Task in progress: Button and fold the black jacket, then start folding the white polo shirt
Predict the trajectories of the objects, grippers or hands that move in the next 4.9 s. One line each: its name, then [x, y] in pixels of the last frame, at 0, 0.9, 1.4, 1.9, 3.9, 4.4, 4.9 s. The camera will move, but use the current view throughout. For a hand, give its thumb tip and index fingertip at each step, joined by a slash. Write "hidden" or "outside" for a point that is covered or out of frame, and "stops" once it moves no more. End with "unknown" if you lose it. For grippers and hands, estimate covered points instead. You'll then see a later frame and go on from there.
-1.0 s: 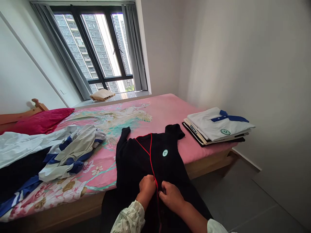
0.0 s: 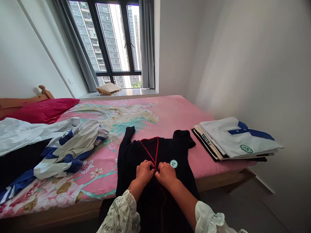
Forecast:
black jacket with red trim: [155, 176] [158, 174] [156, 174] [155, 173] [154, 175] [152, 143] [152, 157]
left hand: [153, 169]/[154, 169] [154, 166]/[154, 167] [154, 166]/[152, 166] [153, 160]/[151, 165] [121, 148]/[119, 147] unknown
right hand: [157, 172]/[159, 169] [157, 166]/[156, 168] [156, 167]/[156, 168] [156, 160]/[156, 164] [190, 150]/[191, 152] [199, 109]/[195, 109] [188, 200]/[189, 192]

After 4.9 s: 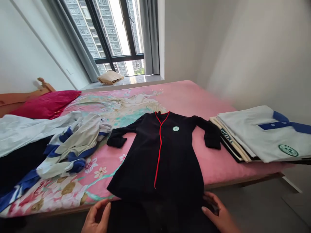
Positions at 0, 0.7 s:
left hand: [111, 204]/[109, 201] [111, 193]/[114, 175]
right hand: [204, 207]/[204, 196] [208, 211]/[199, 189]

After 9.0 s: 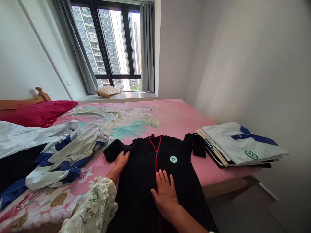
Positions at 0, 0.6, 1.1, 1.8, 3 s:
black jacket with red trim: [155, 180] [146, 177] stops
left hand: [132, 149]/[131, 152] [125, 144]/[121, 145] [94, 187]/[94, 186] [143, 184]/[141, 170] [162, 163]/[157, 152]
right hand: [153, 187]/[157, 173] [142, 164]/[146, 154] [139, 166]/[145, 155] [138, 161]/[141, 152] [168, 154]/[165, 150]

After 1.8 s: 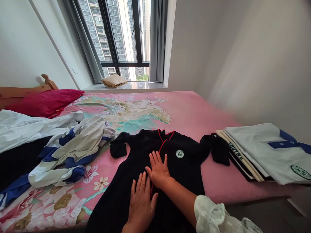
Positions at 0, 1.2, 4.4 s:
black jacket with red trim: [153, 178] [153, 178] [180, 147]
left hand: [154, 190]/[151, 174] [175, 168]/[169, 152] [107, 144]/[111, 139]
right hand: [147, 162]/[151, 151] [183, 157]/[179, 151] [215, 117]/[214, 115]

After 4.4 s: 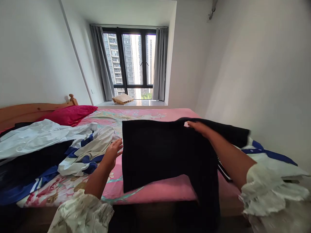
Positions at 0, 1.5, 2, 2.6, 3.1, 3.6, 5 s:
black jacket with red trim: [170, 149] [160, 162] stops
left hand: [122, 139]/[123, 139] [126, 192]/[130, 184] [133, 172]/[134, 162] [133, 172]/[134, 162] [133, 171]/[133, 161] [133, 171]/[132, 160] [151, 177]/[148, 165]
right hand: [190, 126]/[190, 125] [203, 184]/[198, 176] [190, 139]/[186, 139] [195, 149]/[198, 151] [201, 151]/[203, 150] [182, 151]/[184, 147] [183, 156]/[187, 151]

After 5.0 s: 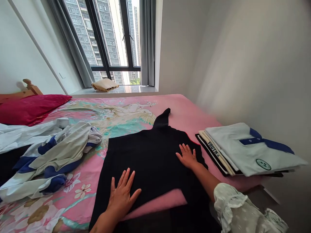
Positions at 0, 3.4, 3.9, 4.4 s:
black jacket with red trim: [150, 164] [145, 155] [145, 154] [148, 154]
left hand: [139, 186]/[135, 170] [108, 167]/[107, 168] unknown
right hand: [177, 153]/[180, 145] [197, 135]/[196, 137] [197, 154]/[197, 155] [198, 155]/[199, 160]

